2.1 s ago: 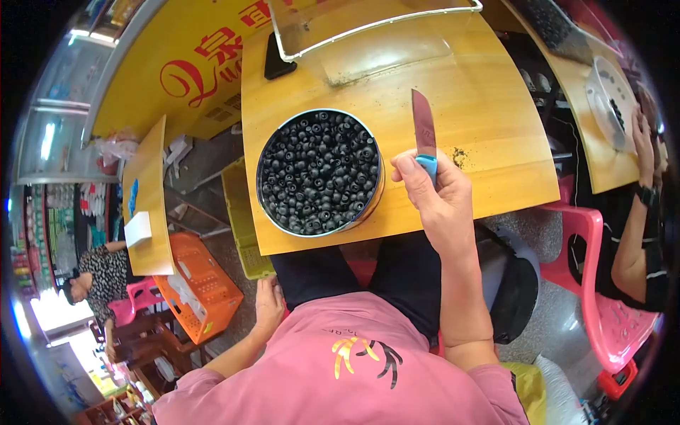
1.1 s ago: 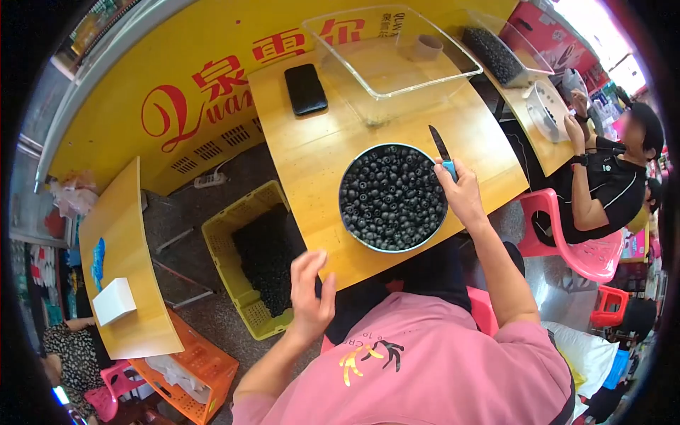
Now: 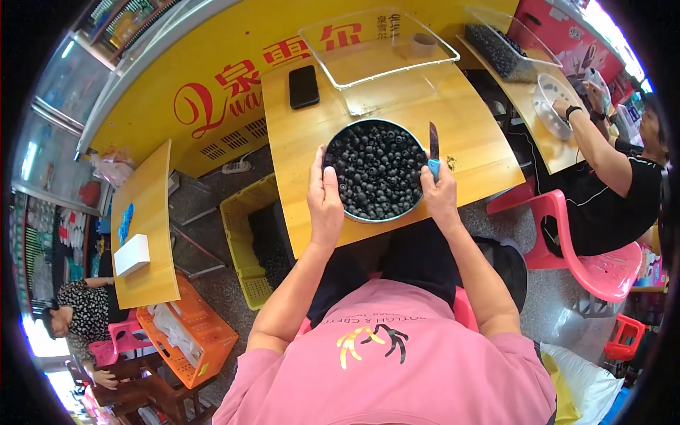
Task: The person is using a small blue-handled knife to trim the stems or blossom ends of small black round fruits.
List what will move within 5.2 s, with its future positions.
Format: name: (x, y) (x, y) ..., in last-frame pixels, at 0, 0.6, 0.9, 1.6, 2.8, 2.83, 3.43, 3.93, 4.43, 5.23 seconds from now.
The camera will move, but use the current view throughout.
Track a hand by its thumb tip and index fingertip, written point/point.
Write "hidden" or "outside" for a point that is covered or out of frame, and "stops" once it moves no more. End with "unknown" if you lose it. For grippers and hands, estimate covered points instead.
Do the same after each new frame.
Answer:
small blue-handled knife: (433, 155) (433, 163) (423, 144) (436, 139) (401, 139) (402, 138) (400, 139) (402, 137) (388, 155) (389, 153)
left hand: (323, 163)/(321, 148) (318, 165)/(320, 146) (320, 162)/(320, 146) (344, 150)/(345, 139) (374, 165)/(373, 151) (376, 166)/(374, 151) (375, 164)/(374, 148) (376, 163)/(377, 149) (377, 158)/(377, 149) (369, 155)/(369, 150)
right hand: (420, 166)/(423, 163) (426, 168)/(430, 161) (418, 160)/(420, 145) (429, 145)/(433, 137) (388, 149)/(381, 151) (388, 149)/(382, 150) (386, 149)/(383, 150) (389, 148)/(385, 150) (395, 162)/(394, 146) (391, 160)/(387, 152)

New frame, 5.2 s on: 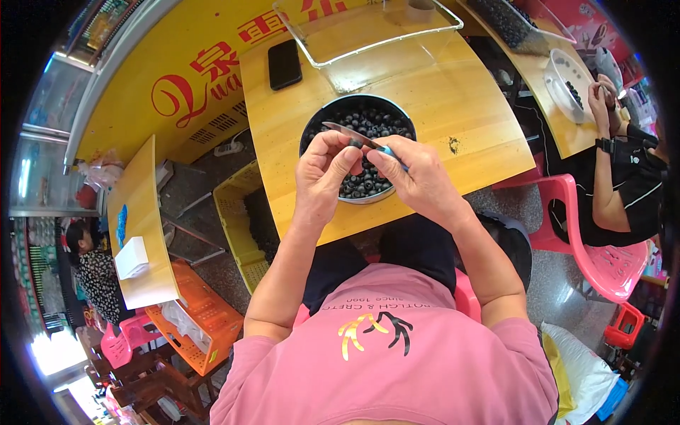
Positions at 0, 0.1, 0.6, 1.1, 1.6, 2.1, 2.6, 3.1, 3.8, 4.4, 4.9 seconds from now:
small blue-handled knife: (374, 146) (374, 146) (379, 146) (369, 153) (382, 139) (382, 136) (371, 150) (371, 151) (399, 136) (415, 123) (414, 134)
small black round fruit: (356, 143) (357, 144) (356, 148) (354, 146) (349, 150) (357, 155) (357, 147) (359, 144) (376, 152) (234, 199) hidden
left hand: (351, 149)/(352, 141) (352, 151)/(352, 142) (353, 156)/(354, 148) (349, 155)/(350, 143) (346, 157)/(345, 147) (358, 162)/(355, 153) (357, 155)/(358, 147) (358, 153)/(357, 143) (372, 161)/(373, 148) (237, 201)/(230, 196) (336, 164)/(337, 152)
right hand: (376, 156)/(372, 145) (374, 157)/(371, 147) (377, 156)/(372, 156) (379, 156)/(376, 143) (373, 151)/(370, 159) (370, 145)/(369, 160) (383, 155)/(378, 139) (387, 157)/(379, 137) (385, 143)/(383, 157) (412, 129)/(396, 125) (411, 143)/(396, 141)

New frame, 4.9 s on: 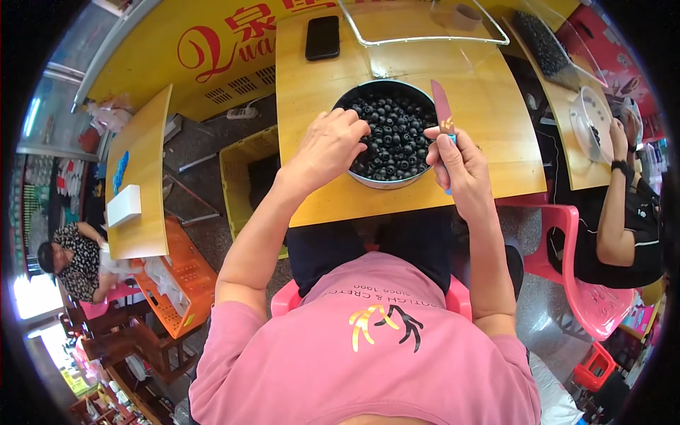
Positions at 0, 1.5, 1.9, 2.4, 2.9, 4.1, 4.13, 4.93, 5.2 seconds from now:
small blue-handled knife: (446, 131) (420, 121) (422, 120) (405, 138) (406, 136) (424, 123) (426, 124) (406, 137) (404, 137)
left hand: (361, 143)/(364, 132) (396, 146)/(393, 134) (395, 145)/(394, 134) (395, 145)/(395, 134) (396, 141)/(396, 128) (392, 140)/(392, 129) stops
right hand: (442, 138)/(427, 133) (406, 129)/(400, 122) (409, 130)/(400, 124) (413, 148)/(415, 128) (416, 145)/(417, 127) (409, 127)/(401, 141) (410, 127)/(402, 141) (411, 145)/(414, 130) (415, 142)/(416, 129)

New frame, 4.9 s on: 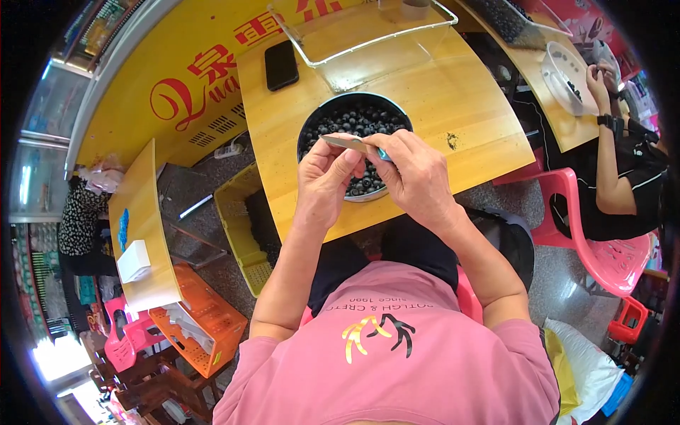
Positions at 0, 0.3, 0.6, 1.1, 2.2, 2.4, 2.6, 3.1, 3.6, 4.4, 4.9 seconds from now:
small blue-handled knife: (370, 149) (369, 148) (383, 137) (373, 133) (395, 126) (394, 130) (397, 131) (379, 126) (382, 122) (366, 143) (370, 142)
left hand: (352, 152)/(354, 139) (352, 154)/(353, 143) (355, 160)/(357, 146) (352, 164)/(353, 150) (279, 192)/(277, 181) (343, 170)/(347, 156) (347, 163)/(345, 153) (352, 156)/(349, 144) (359, 153)/(355, 140) (355, 146)/(353, 136) (356, 148)/(355, 139)
right hand: (377, 154)/(376, 140) (381, 151)/(378, 138) (377, 149)/(378, 152) (362, 146)/(361, 146) (394, 134)/(395, 129) (394, 137)/(394, 131) (393, 139)/(393, 133) (359, 146)/(361, 137) (366, 135)/(359, 129) (379, 148)/(376, 136) (385, 144)/(381, 133)

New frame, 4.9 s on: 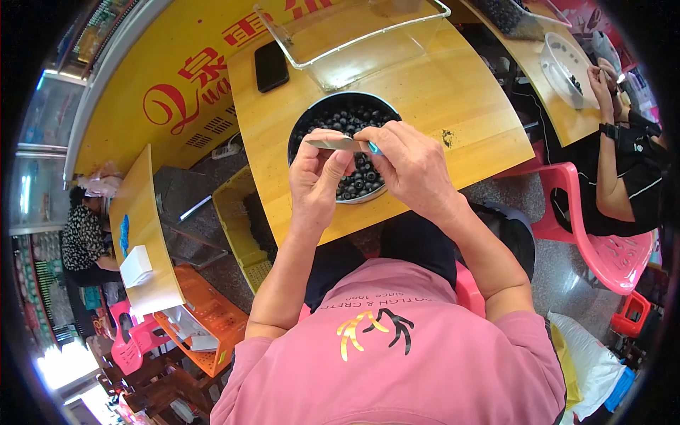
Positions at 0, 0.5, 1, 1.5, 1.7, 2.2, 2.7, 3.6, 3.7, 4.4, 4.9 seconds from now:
small blue-handled knife: (359, 146) (374, 128) (393, 118) (384, 130) (383, 132) (376, 137) (387, 127) (368, 147) (368, 147) (372, 128) (368, 122)
small black round fruit: (345, 141) (347, 146) (232, 193) hidden hidden hidden hidden hidden hidden hidden hidden
small black round fruit: hidden hidden hidden hidden hidden (346, 153) (357, 147) (351, 142) (351, 141) (344, 146) (285, 166)
left hand: (345, 153)/(344, 143) (350, 156)/(346, 143) (238, 202)/(230, 193) (339, 179)/(330, 175) (348, 178)/(334, 176) (338, 164)/(335, 150) (354, 157)/(351, 143) (352, 150)/(353, 141) (352, 150)/(353, 141) (342, 155)/(345, 144) (286, 177)/(283, 163)
right hand: (376, 147)/(371, 135) (357, 142)/(353, 147) (376, 129)/(375, 135) (375, 144)/(379, 144) (375, 144)/(379, 144) (359, 154)/(358, 154) (366, 144)/(365, 147) (378, 152)/(376, 139) (379, 152)/(377, 138) (368, 138)/(372, 136) (353, 137)/(352, 145)

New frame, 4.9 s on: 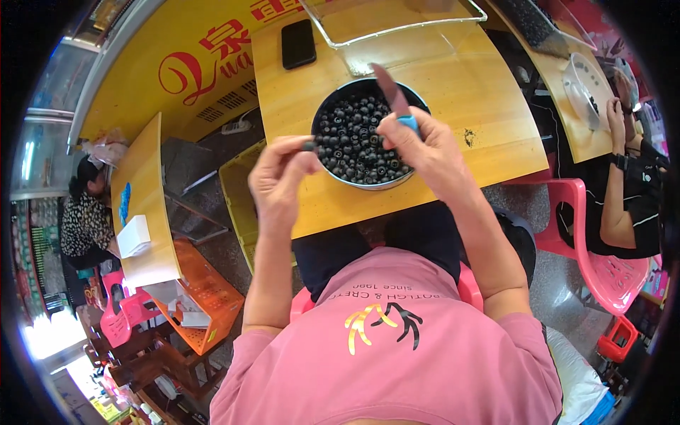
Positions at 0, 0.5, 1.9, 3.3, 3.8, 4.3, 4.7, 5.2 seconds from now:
small blue-handled knife: (403, 113) (426, 118) (400, 123) (396, 131) (401, 121) (419, 114) (411, 120) (402, 122)
small black round fruit: hidden hidden (370, 142) (379, 143) (299, 150) hidden hidden hidden
small black round fruit: hidden hidden hidden hidden hidden hidden (345, 134) (374, 140)
left hand: (309, 157)/(308, 143) (293, 173)/(291, 161) (370, 152)/(370, 138) (380, 155)/(378, 141) (303, 161)/(299, 148) (319, 151)/(319, 139) (341, 145)/(340, 134) (376, 150)/(376, 139)
right hand: (386, 125)/(383, 133) (416, 129)/(412, 132) (381, 139)/(378, 142) (391, 145)/(393, 140) (385, 133)/(380, 141) (408, 126)/(406, 125) (399, 133)/(398, 132) (383, 136)/(383, 138)

